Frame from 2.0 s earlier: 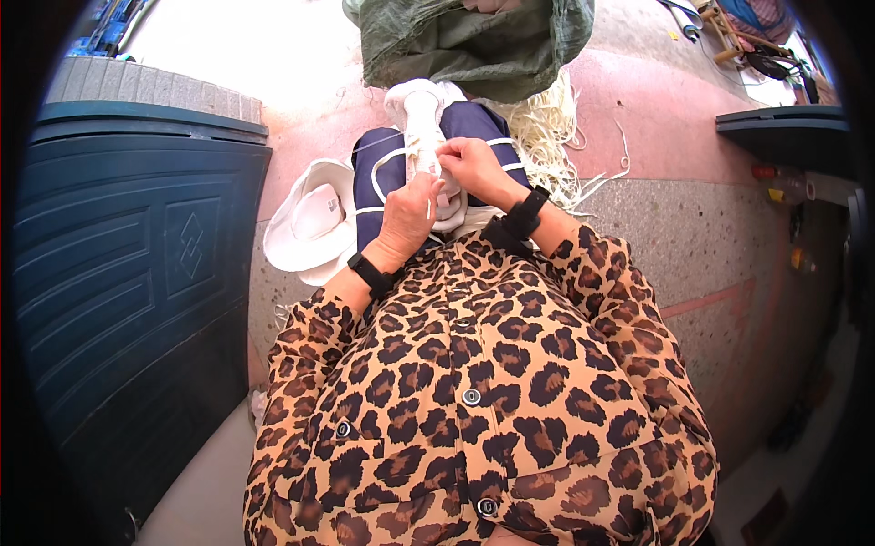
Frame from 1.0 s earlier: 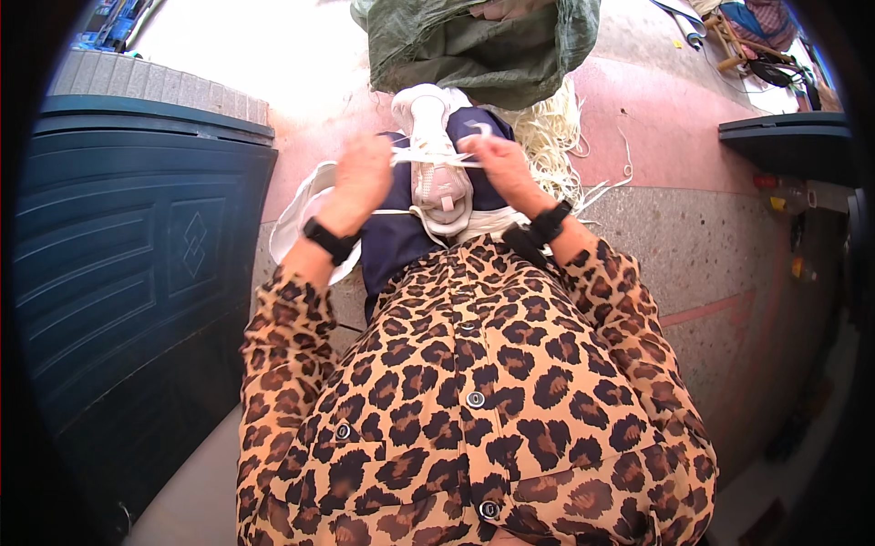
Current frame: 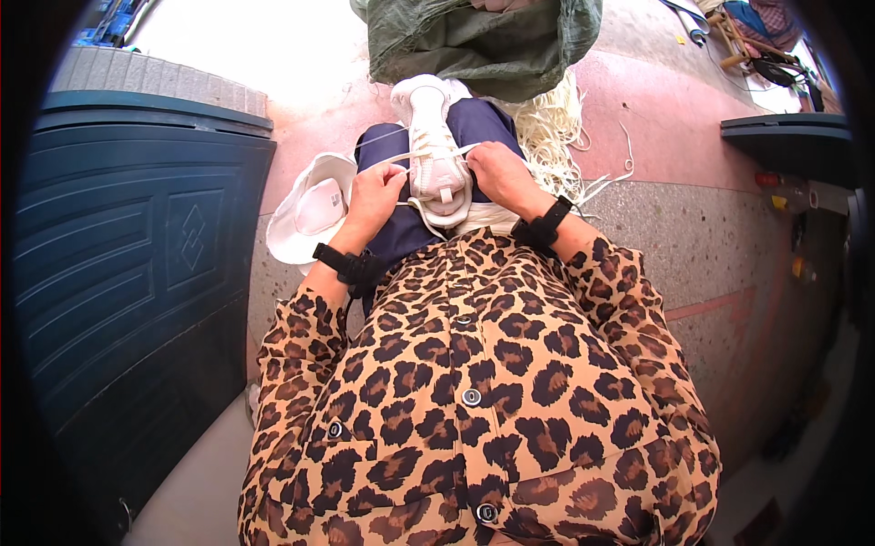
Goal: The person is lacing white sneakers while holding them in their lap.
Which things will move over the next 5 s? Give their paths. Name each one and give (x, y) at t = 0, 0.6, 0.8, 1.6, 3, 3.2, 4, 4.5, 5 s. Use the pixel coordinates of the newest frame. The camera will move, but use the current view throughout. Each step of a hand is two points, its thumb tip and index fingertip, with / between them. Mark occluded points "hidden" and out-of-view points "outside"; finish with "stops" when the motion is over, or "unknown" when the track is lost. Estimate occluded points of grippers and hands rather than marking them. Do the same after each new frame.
white shoelace: (435, 153) (435, 150) (436, 149) (465, 145) (419, 156) (420, 154) (458, 115) (433, 94) (442, 158)
left hand: (405, 177)/(406, 176) (413, 161)/(409, 164) (415, 167)/(405, 166) (464, 136)/(464, 124) (408, 156)/(401, 125) (405, 151)/(394, 125) (410, 148)/(403, 128) (465, 144)/(475, 138) (361, 131)/(366, 143)
right hand: (472, 163)/(474, 166) (472, 163)/(470, 162) (466, 161)/(476, 160) (467, 161)/(462, 154) (443, 157)/(447, 172) (437, 167)/(435, 174) (539, 79)/(523, 81) (477, 29)/(448, 32) (503, 150)/(498, 149)

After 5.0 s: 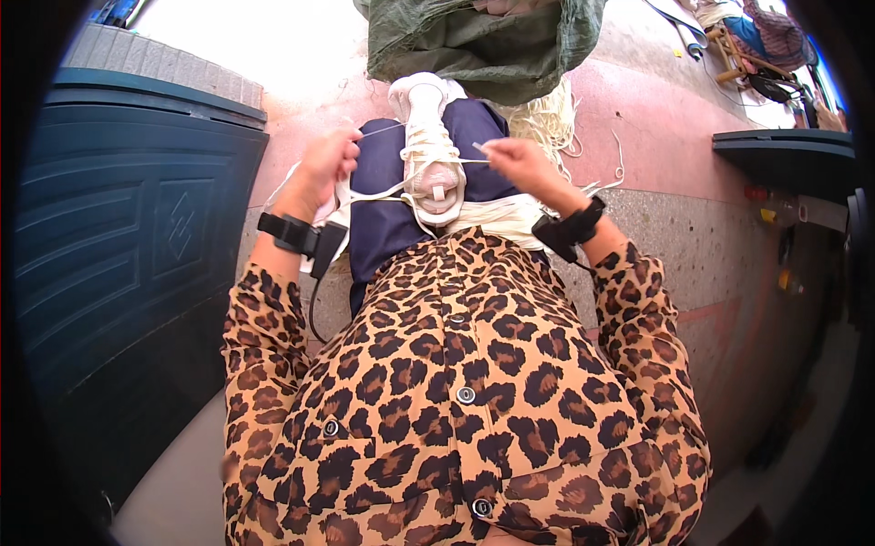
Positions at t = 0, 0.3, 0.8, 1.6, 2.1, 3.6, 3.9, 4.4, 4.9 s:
white sneaker upper: (328, 218) (328, 218) (328, 218) (328, 218) (328, 218) (328, 218) (303, 211) (271, 167) (343, 111)
white shoelace: hidden hidden hidden hidden hidden hidden (495, 219) (501, 136) (393, 168)
left hand: (349, 127)/(354, 140) (378, 144)/(383, 149) (367, 137)/(365, 138) (400, 175)/(394, 178) (401, 175)/(394, 175) (355, 124)/(347, 114) (274, 233)/(259, 224) (216, 170)/(216, 158) (306, 147)/(299, 121)
right hand: (493, 153)/(487, 151) (478, 167)/(482, 170) (472, 161)/(474, 168) (468, 163)/(474, 164) (468, 162)/(474, 165) (471, 115)/(475, 112) (503, 220)/(499, 217) (527, 141)/(521, 125) (340, 202)/(352, 182)

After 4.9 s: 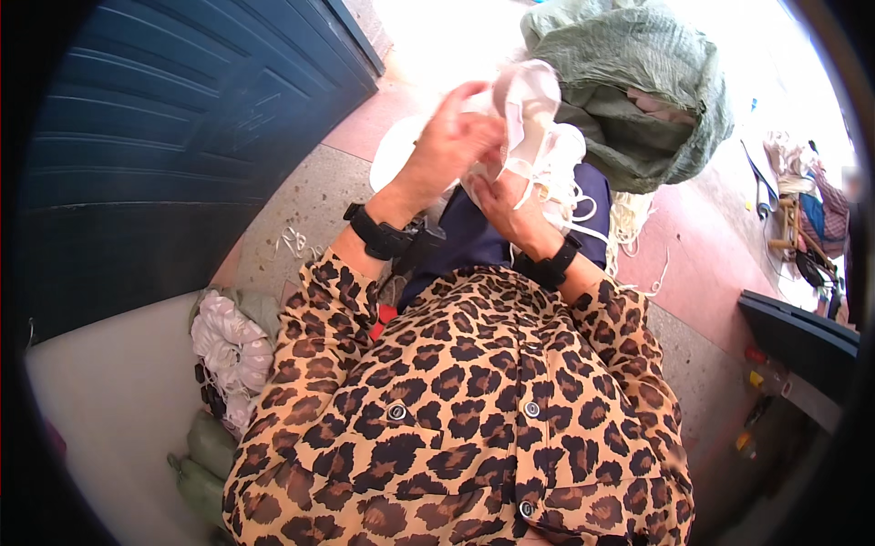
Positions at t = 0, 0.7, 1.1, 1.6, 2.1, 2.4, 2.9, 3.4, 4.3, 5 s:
white sneaker upper: (520, 120) (533, 181) (591, 186) (572, 189) (569, 177) (586, 171) (581, 171) (559, 181) (552, 182) (551, 182)
white shoelace: (526, 188) (566, 220) (583, 234) (590, 227) (588, 195) (597, 241) (574, 212) (562, 221) stops
left hand: (486, 130)/(480, 103) (443, 140)/(440, 139) (523, 232)/(542, 213) (503, 241)/(526, 231) (519, 234)/(531, 227) (548, 208)/(536, 225) (568, 243)/(549, 244) (541, 164)/(527, 155) stops
right hand: (469, 189)/(482, 180) (552, 194)/(542, 207) (613, 205)/(604, 208) (572, 225)/(557, 230) (561, 200)/(567, 207) (525, 251)/(525, 244) (587, 186)/(573, 178) (563, 169)/(559, 174) (557, 163)/(555, 166) (549, 160)/(550, 161)

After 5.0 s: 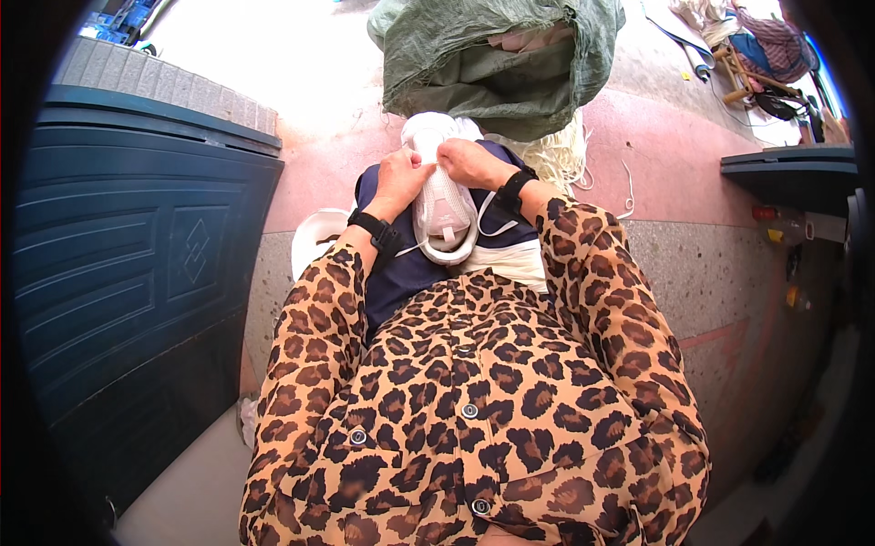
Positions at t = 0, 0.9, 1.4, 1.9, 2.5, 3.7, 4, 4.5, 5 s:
white shoelace: (484, 212) (429, 161) (428, 167) stops
left hand: (431, 167)/(417, 164) (424, 162)/(419, 160) (126, 223)/(125, 226) (148, 199)/(148, 199) (441, 169)/(448, 167) (411, 177)/(410, 182) (415, 169)/(411, 174) (429, 178)/(417, 176) (416, 181)/(417, 181)
right hand: (440, 159)/(444, 159) (441, 162)/(435, 149) (627, 168)/(619, 163) (723, 122)/(713, 107) (461, 164)/(465, 166) (461, 173)/(461, 173) (464, 169)/(459, 168) stops

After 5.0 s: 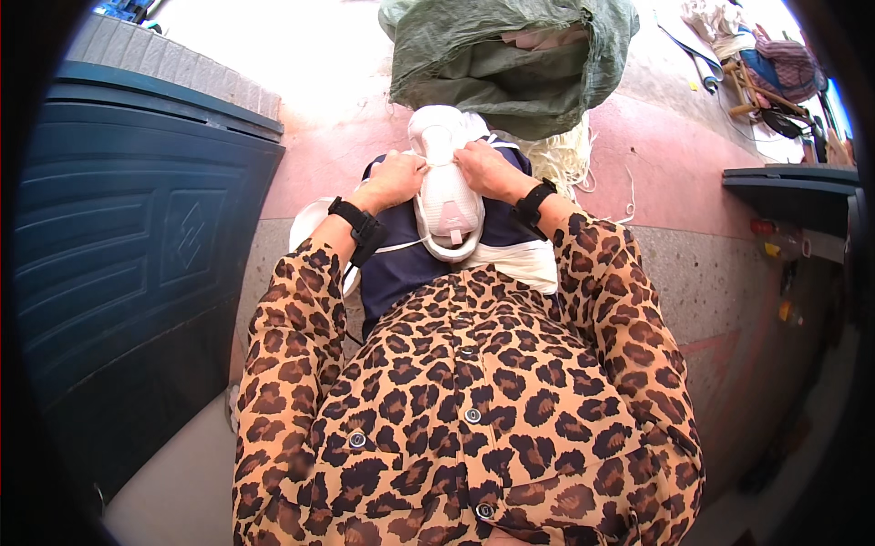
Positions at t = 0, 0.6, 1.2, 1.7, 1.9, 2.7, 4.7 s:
white sneaker upper: (446, 186) (455, 190) (447, 191) (439, 193) (437, 195) (454, 204) (444, 196)
white shoelace: (440, 162) (454, 159) (435, 163) (429, 160) (427, 160) (457, 163) (526, 90)
left hand: (422, 174)/(422, 174) (454, 176)/(444, 156) (428, 177)/(422, 169) (423, 170)/(423, 168) (423, 172)/(422, 170) (456, 175)/(454, 177) (461, 151)/(466, 138)
right hand: (464, 168)/(460, 163) (466, 166)/(462, 163) (459, 171)/(458, 167) (435, 173)/(436, 171) (434, 177)/(435, 174) (462, 168)/(450, 162) unknown

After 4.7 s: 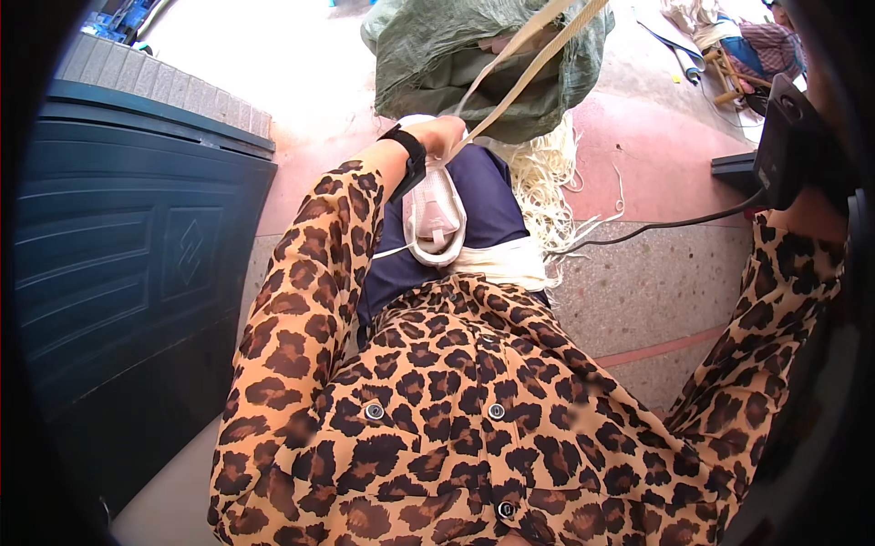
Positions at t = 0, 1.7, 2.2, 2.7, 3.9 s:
white shoelace: (499, 89) hidden (481, 83) (436, 163) (428, 168)
left hand: (447, 156)/(452, 143) (403, 110)/(414, 120) (477, 75)/(484, 48) (126, 190)/(131, 190) (407, 180)/(402, 186)

